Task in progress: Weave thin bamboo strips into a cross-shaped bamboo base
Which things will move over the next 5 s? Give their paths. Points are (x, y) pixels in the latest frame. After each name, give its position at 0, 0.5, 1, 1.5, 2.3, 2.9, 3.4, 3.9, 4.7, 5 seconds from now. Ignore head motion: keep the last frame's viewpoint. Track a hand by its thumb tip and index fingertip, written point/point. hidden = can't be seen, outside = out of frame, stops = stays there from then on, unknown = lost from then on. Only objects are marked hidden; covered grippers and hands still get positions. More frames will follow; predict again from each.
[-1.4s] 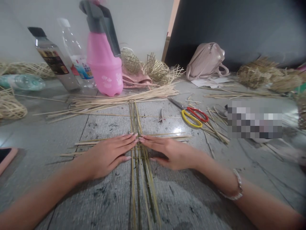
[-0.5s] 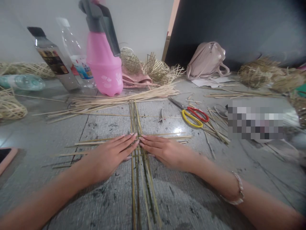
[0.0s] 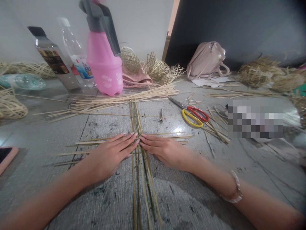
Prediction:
cross-shaped woven bamboo strip base: (140, 151) (139, 150) (140, 149) (140, 150) (140, 150) (140, 150) (142, 155) (140, 159) (145, 158) (145, 159)
left hand: (122, 152)/(139, 144) (129, 154)/(139, 143) (126, 151)/(140, 142) (121, 151)/(139, 143) (127, 150)/(139, 143) (127, 150)/(139, 143) (137, 162)/(139, 150) (128, 161)/(121, 155) (137, 150)/(144, 137) (138, 149)/(143, 136)
right hand: (150, 152)/(140, 147) (150, 151)/(140, 146) (149, 151)/(140, 145) (149, 151)/(140, 146) (148, 151)/(140, 145) (148, 150)/(140, 145) (146, 151)/(142, 137) (142, 162)/(145, 145) (148, 151)/(142, 138) (149, 152)/(142, 139)

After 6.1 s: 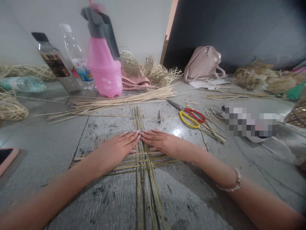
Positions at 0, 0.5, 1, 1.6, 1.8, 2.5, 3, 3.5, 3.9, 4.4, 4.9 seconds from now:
right hand: (149, 151)/(139, 140) (149, 149)/(139, 141) (152, 145)/(140, 141) (151, 145)/(140, 141) (151, 146)/(140, 141) (151, 145)/(140, 141) (152, 145)/(140, 141) (152, 146)/(139, 141) (150, 151)/(140, 140) stops

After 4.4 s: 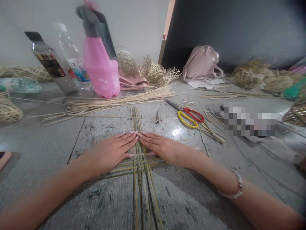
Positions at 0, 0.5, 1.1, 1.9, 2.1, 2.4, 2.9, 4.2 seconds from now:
left hand: (133, 155)/(138, 141) (133, 155)/(138, 140) (131, 152)/(137, 134) (133, 153)/(134, 149) (134, 153)/(134, 148) (133, 153)/(134, 149) (133, 154)/(135, 147) (131, 155)/(138, 142)
right hand: (148, 154)/(137, 141) (148, 154)/(137, 141) (149, 151)/(139, 137) (151, 152)/(141, 140) (150, 152)/(142, 144) (150, 152)/(141, 141) (150, 152)/(144, 149) (148, 155)/(138, 140)

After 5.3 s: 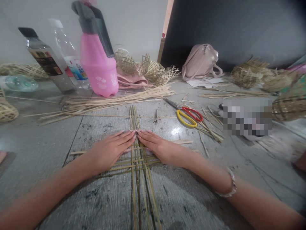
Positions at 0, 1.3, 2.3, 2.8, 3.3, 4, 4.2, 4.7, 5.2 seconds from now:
left hand: (128, 149)/(136, 140) (126, 148)/(137, 140) (132, 158)/(137, 141) (130, 155)/(137, 140) (129, 150)/(137, 141) (129, 149)/(137, 141) (131, 154)/(137, 140) (129, 160)/(138, 144) (128, 156)/(138, 145)
right hand: (148, 148)/(136, 140) (150, 147)/(135, 140) (147, 155)/(136, 139) (146, 153)/(136, 140) (148, 149)/(135, 141) (150, 147)/(137, 140) (145, 154)/(136, 140) (145, 157)/(136, 141) (146, 153)/(135, 142)

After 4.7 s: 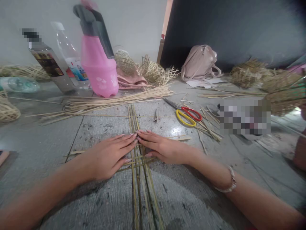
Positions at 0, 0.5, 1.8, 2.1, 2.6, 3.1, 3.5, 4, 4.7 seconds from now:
left hand: (129, 159)/(138, 144) (128, 155)/(138, 144) (126, 151)/(138, 144) (133, 162)/(137, 143) (132, 160)/(137, 143) (132, 160)/(137, 143) (132, 160)/(137, 143) (131, 156)/(137, 142) (130, 154)/(138, 142)
right hand: (145, 155)/(136, 140) (145, 152)/(135, 141) (146, 147)/(135, 141) (146, 157)/(135, 141) (147, 155)/(136, 140) (149, 158)/(137, 141) (149, 159)/(137, 144) (148, 155)/(137, 145) (149, 155)/(134, 146)

